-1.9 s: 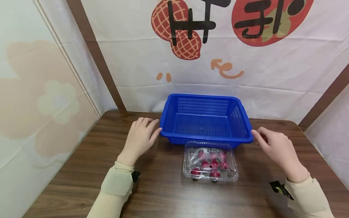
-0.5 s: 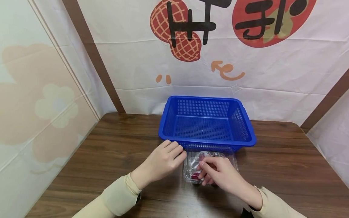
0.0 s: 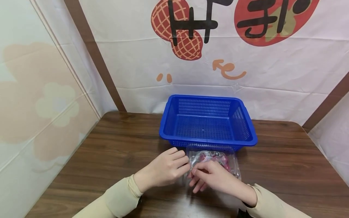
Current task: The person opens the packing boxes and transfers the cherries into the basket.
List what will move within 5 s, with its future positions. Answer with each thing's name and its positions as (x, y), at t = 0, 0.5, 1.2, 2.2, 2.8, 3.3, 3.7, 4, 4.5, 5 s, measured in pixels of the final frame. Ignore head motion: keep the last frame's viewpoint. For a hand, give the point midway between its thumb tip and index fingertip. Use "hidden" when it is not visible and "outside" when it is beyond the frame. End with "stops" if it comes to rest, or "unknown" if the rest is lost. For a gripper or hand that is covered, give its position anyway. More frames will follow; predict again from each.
left hand: (178, 165) (179, 177) (181, 179) stops
right hand: (183, 175) (180, 188) (175, 194) (172, 193) (174, 189) (179, 183) (181, 183) stops

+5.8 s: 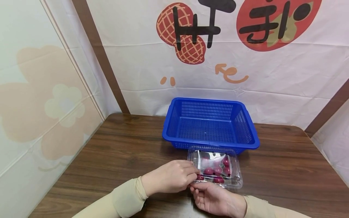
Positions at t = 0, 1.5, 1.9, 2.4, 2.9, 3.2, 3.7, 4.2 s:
left hand: (185, 178) (198, 181) (203, 181) (216, 185) (223, 188) (232, 186) stops
right hand: (184, 185) (204, 191) (216, 194) (225, 193) (236, 190) (240, 186) (238, 186) (235, 187)

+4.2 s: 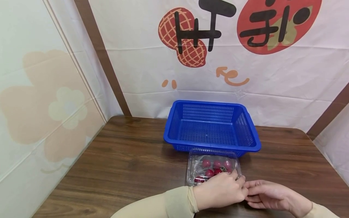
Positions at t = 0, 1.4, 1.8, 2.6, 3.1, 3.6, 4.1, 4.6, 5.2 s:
left hand: (234, 187) (238, 187) (237, 189) (235, 190) (235, 188) (235, 189) (230, 184) (218, 181) (209, 172)

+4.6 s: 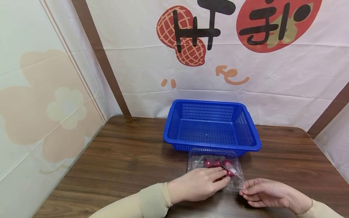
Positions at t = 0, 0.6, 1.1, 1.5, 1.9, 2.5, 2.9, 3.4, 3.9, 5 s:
clear plastic clamshell box: (215, 170) (216, 170) (218, 172) (218, 173) (219, 173) (218, 175) (218, 178) (216, 180) (211, 181) (207, 184)
left hand: (218, 181) (209, 172) (208, 165) (205, 157) (204, 153) (199, 146) (194, 145) (184, 147) (176, 151) (165, 158)
right hand: (238, 190) (235, 186) (237, 186) (239, 187) (241, 186) (243, 185) (245, 186) (246, 185) (247, 183) (242, 175)

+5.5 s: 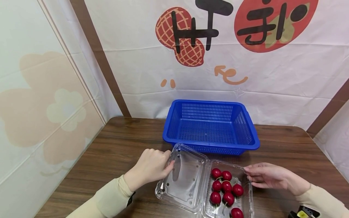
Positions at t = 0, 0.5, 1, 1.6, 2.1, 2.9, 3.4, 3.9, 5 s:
clear plastic clamshell box: (204, 185) (204, 185) (203, 183) (203, 182) (203, 180) stops
right hand: (239, 170) (238, 171) (237, 167) (237, 165) (236, 163) (233, 159) (233, 157) stops

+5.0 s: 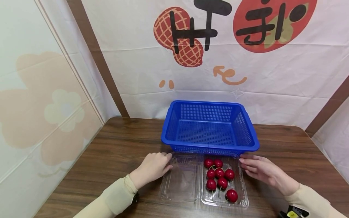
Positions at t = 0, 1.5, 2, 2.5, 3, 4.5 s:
left hand: (163, 164) (189, 174) stops
right hand: (234, 158) (230, 162) (220, 163) (209, 169) (204, 173) (203, 172)

